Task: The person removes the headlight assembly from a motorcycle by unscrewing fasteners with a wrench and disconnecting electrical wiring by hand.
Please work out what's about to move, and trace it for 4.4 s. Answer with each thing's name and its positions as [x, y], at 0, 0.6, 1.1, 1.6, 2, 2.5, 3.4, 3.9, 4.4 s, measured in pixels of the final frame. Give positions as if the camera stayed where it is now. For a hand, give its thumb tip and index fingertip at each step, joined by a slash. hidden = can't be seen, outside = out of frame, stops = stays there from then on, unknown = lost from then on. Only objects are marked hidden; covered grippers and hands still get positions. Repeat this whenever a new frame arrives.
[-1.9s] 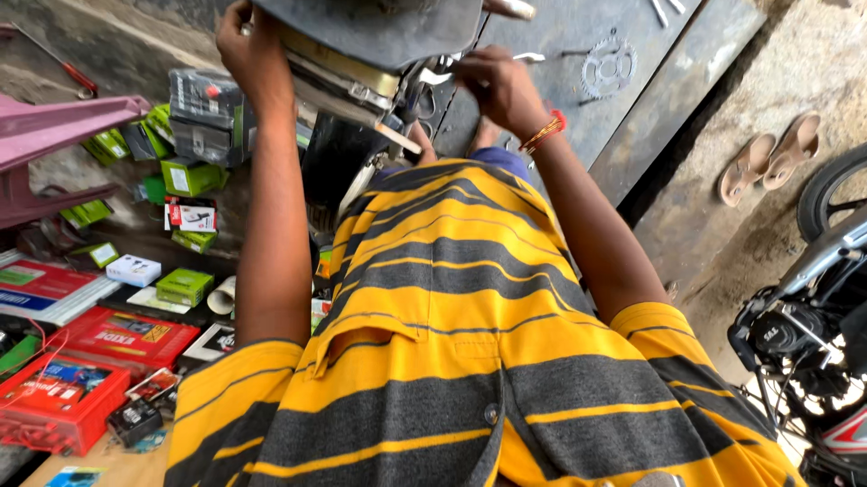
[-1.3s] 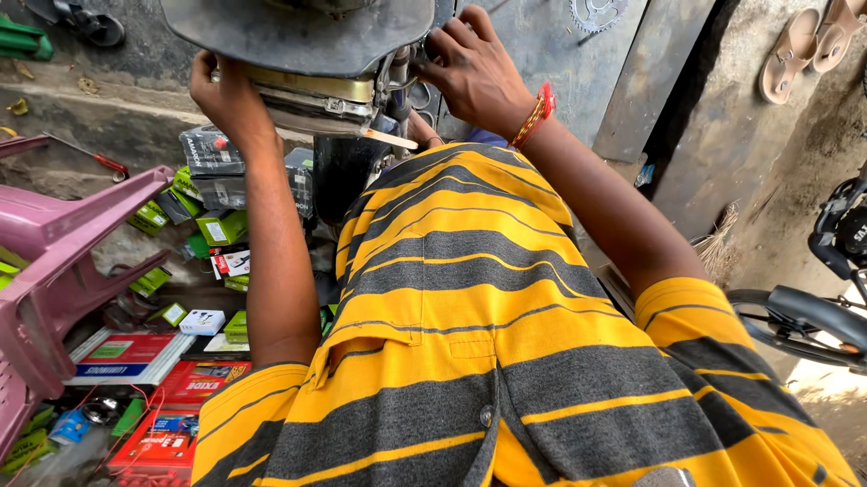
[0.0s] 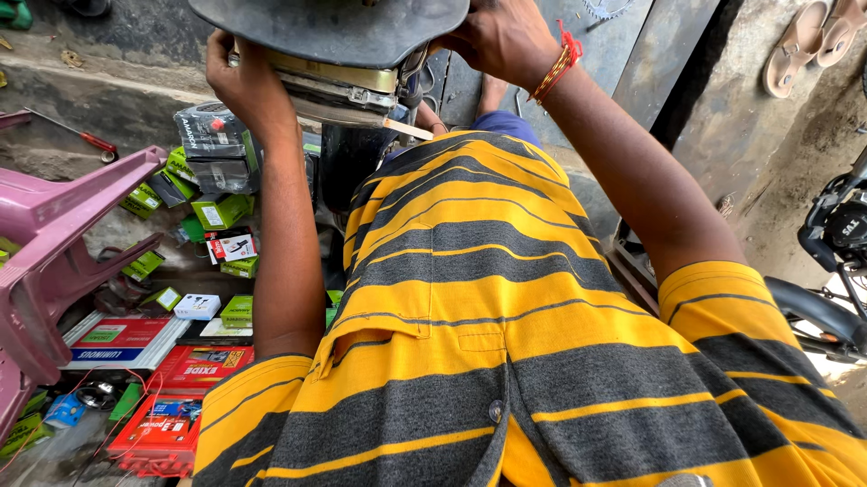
silver ring wrench: hidden hidden hidden [427, 12] [454, 45] [481, 107] [435, 104] [433, 100] [414, 94]
motorcycle headlight assembly: [329, 92] [330, 100] [324, 94] [318, 101] [314, 102] [322, 95] stops
left hand: [242, 25]/[258, 34] [243, 27]/[253, 25] [237, 26]/[238, 13] [234, 26]/[236, 12] [210, 38]/[217, 22] [243, 24]/[245, 14] [253, 41]/outside [250, 42]/outside [249, 48]/[256, 6]
right hand: [445, 47]/[439, 36] [447, 54]/[448, 43] [441, 27]/[450, 14] [429, 18]/[434, 10] [476, 16]/[470, 14] [484, 98]/[473, 76] [439, 125]/[441, 89] [429, 119]/[435, 81] [412, 114]/[414, 80]

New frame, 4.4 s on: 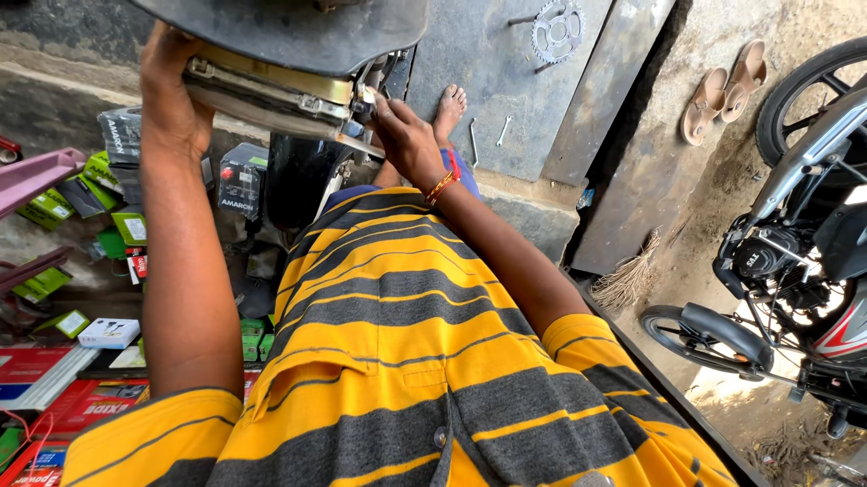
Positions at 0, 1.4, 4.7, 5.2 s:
silver ring wrench: [373, 106] [373, 96] [413, 75] [476, 95]
left hand: [189, 35]/outside [186, 25]/[207, 14] [172, 24]/outside unknown
right hand: [370, 126]/[372, 92] [371, 108]/[370, 98] [396, 86]/[412, 77] [477, 100]/[480, 121]

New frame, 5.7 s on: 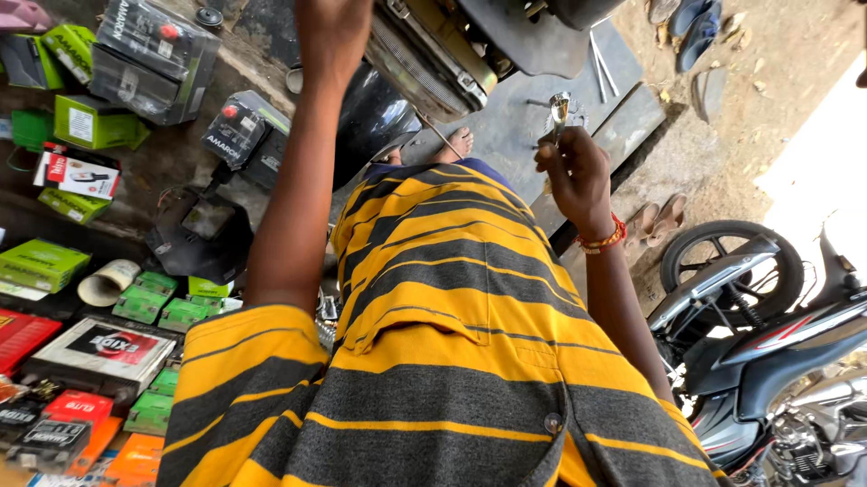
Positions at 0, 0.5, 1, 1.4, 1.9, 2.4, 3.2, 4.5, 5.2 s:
silver ring wrench: [558, 124] [323, 53] outside [308, 31] outside [348, 7] outside [349, 74] [343, 19]
motorcycle headlight assembly: [427, 57] [379, 42] [378, 25] [393, 28] [406, 42] [397, 34] [402, 44] [413, 44] [410, 38]
left hand: outside [353, 105]/[324, 70] [302, 34]/outside [327, 10]/[318, 31] [369, 38]/[366, 46] [307, 45]/[334, 2] [406, 7]/[395, 16] [357, 37]/[356, 29] [328, 31]/[319, 26]
right hand: [547, 142]/[546, 146] [383, 109]/[391, 61] [377, 80]/outside [384, 74]/outside [404, 90]/[416, 10] [389, 80]/[407, 0] [399, 87]/[414, 8] [398, 80]/[416, 8] [407, 99]/[415, 10]

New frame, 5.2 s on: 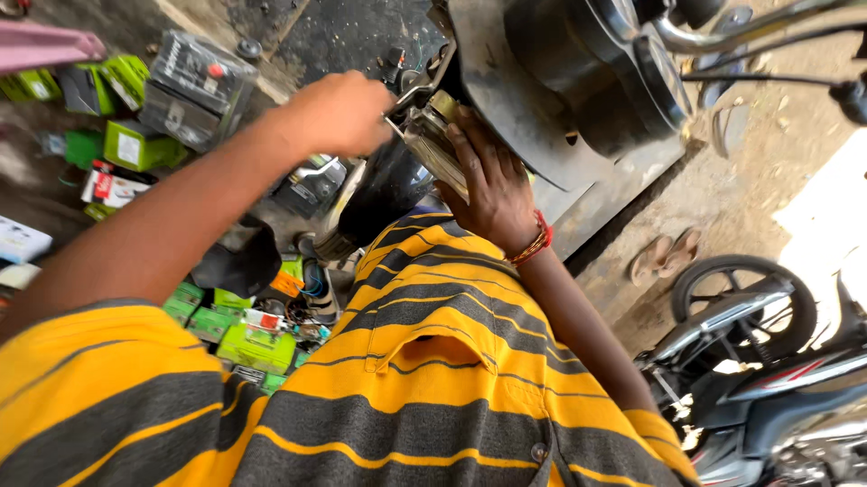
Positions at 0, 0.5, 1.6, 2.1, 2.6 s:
silver ring wrench: [386, 114] [419, 93] hidden [471, 181] [414, 156]
motorcycle headlight assembly: [447, 143] [467, 158] [472, 157] [486, 175] [481, 166]
left hand: [371, 125]/[364, 119] [451, 104]/[415, 85] [445, 102]/[410, 99] [508, 125]/[497, 146] [473, 97]/[458, 114]
right hand: [439, 189]/[454, 128] [525, 171]/[504, 167] [521, 180]/[528, 165] [493, 194]/[523, 160] [494, 199]/[537, 159]

